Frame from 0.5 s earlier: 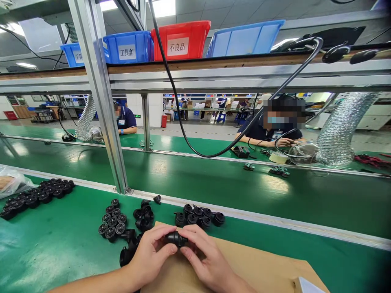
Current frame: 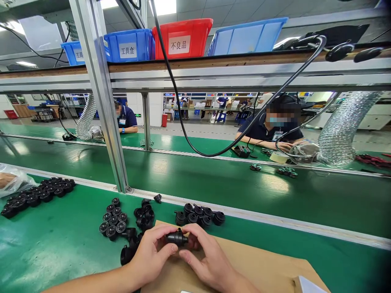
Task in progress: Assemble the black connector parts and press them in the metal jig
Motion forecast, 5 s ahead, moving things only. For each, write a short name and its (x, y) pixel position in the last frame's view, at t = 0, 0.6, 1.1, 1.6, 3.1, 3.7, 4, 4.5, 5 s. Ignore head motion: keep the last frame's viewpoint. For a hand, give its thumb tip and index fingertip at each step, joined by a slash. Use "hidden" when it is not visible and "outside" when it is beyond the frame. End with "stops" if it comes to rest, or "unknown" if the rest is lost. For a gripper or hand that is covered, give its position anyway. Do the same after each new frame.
black round connector body: hidden hidden hidden hidden hidden (132, 200) (168, 247) (170, 238) (170, 239)
black connector cap: hidden hidden hidden hidden (179, 241) (178, 233) (182, 235) (184, 235) (182, 238)
left hand: (177, 246)/(181, 231) (175, 241)/(179, 228) (171, 241)/(173, 220) (171, 251)/(179, 227) (173, 240)/(174, 221) (135, 202)/(136, 200) (171, 260)/(177, 250) (178, 250)/(183, 237) (175, 248)/(182, 226)
right hand: (184, 250)/(179, 234) (192, 248)/(179, 237) (188, 244)/(183, 233) (185, 246)/(182, 236) (180, 247)/(173, 233) (182, 241)/(178, 229) (188, 243)/(182, 233) (188, 245)/(184, 235) (187, 247)/(183, 236)

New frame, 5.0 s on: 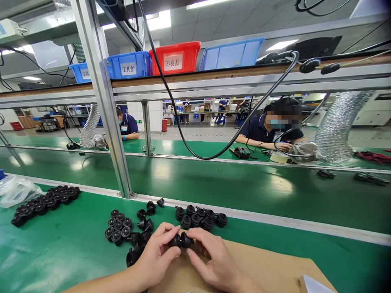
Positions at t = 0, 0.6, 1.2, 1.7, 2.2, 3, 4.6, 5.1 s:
black connector cap: (186, 241) (185, 244) (186, 246) (187, 249) (184, 247) (189, 241) hidden hidden
left hand: (179, 250)/(185, 228) (182, 255)/(184, 235) (182, 257)/(184, 237) (183, 263)/(183, 243) (181, 248)/(182, 238) (177, 246)/(181, 231) unknown
right hand: (192, 249)/(187, 239) (193, 253)/(183, 239) (188, 252)/(182, 237) (185, 253)/(190, 256) (194, 248)/(182, 242) (188, 248)/(186, 241) (203, 212)/(205, 215) unknown

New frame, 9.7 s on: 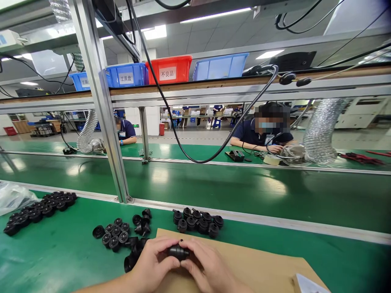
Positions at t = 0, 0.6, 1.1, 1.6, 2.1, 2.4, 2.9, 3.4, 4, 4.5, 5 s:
black round connector body: (175, 252) (173, 249) (174, 244) (175, 249) (175, 245) (176, 245) (176, 242) (173, 244) (165, 218) hidden hidden
black connector cap: (184, 254) (182, 250) (183, 247) (183, 250) (185, 246) (185, 245) (186, 243) (182, 244) (171, 217) hidden hidden
left hand: (179, 263)/(183, 244) (182, 261)/(182, 245) (180, 253)/(180, 237) (181, 259)/(176, 245) (176, 251)/(179, 240) (177, 252)/(180, 241) (172, 245)/(175, 230) (170, 254)/(176, 232) (165, 225)/(168, 215) (152, 214)/(149, 212) (180, 281)/(181, 235)
right hand: (186, 260)/(180, 247) (188, 257)/(175, 255) (186, 256)/(179, 247) (189, 259)/(184, 256) (185, 251)/(185, 237) (186, 250)/(185, 236) (186, 246)/(186, 231) (180, 250)/(181, 238) (177, 248)/(177, 244) (179, 248)/(179, 249) (181, 267)/(171, 254)

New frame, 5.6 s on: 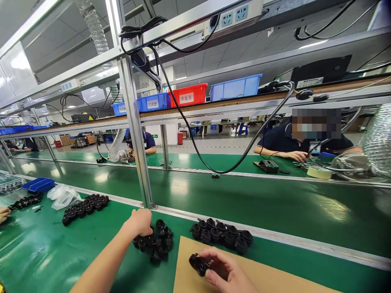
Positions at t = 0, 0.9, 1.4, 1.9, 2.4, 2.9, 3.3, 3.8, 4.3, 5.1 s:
black round connector body: hidden (158, 217) (186, 243) (198, 249) (202, 251) (200, 251) (201, 256) (201, 256) (203, 254) (211, 241)
black connector cap: (202, 266) (208, 250) (204, 262) (213, 247) (211, 253) (209, 255) (211, 258) (210, 257) (212, 258) (222, 243)
black connector cap: (194, 261) (201, 266) stops
left hand: (153, 229)/(150, 226) (160, 222)/(159, 220) (187, 250)/(189, 247) (207, 260)/(206, 251) (203, 258)/(207, 241) (205, 260)/(206, 244) (206, 267)/(207, 249) (205, 266)/(207, 247) (202, 258)/(204, 240) (197, 255)/(202, 235)
right hand: (205, 268)/(199, 258) (212, 248)/(205, 243) (208, 262)/(201, 256) (216, 249)/(211, 241) (212, 259)/(208, 247) (214, 261)/(206, 250) (210, 264)/(207, 254) (214, 266)/(208, 253) (211, 262)/(211, 264) (220, 250)/(221, 248)

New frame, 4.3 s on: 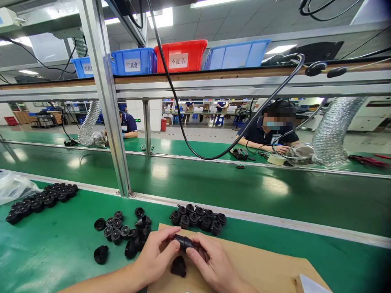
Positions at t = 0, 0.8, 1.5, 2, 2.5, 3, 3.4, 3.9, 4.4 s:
black round connector body: (180, 242) (189, 229) (231, 230) stops
black connector cap: (188, 245) (199, 230) (232, 226) stops
black connector cap: (178, 267) (178, 267) (177, 256) (178, 252) (187, 242) (193, 236) (191, 239) (189, 241) (188, 243)
black round connector body: hidden hidden (116, 219) (116, 219) (143, 232) (177, 249) (178, 241) stops
left hand: (179, 247)/(181, 229) (173, 245)/(180, 225) (191, 270)/(185, 235) (171, 237)/(171, 219) (125, 205)/(127, 203) (180, 263)/(182, 233) (185, 254)/(183, 238) (182, 248)/(184, 227) (180, 249)/(182, 228)
right hand: (187, 250)/(187, 250) (198, 238)/(198, 235) (195, 256)/(186, 243) (183, 254)/(179, 251) (190, 233)/(182, 237) (194, 232)/(187, 228) (191, 242)/(185, 232) (190, 245)/(183, 234) (188, 248)/(180, 235)

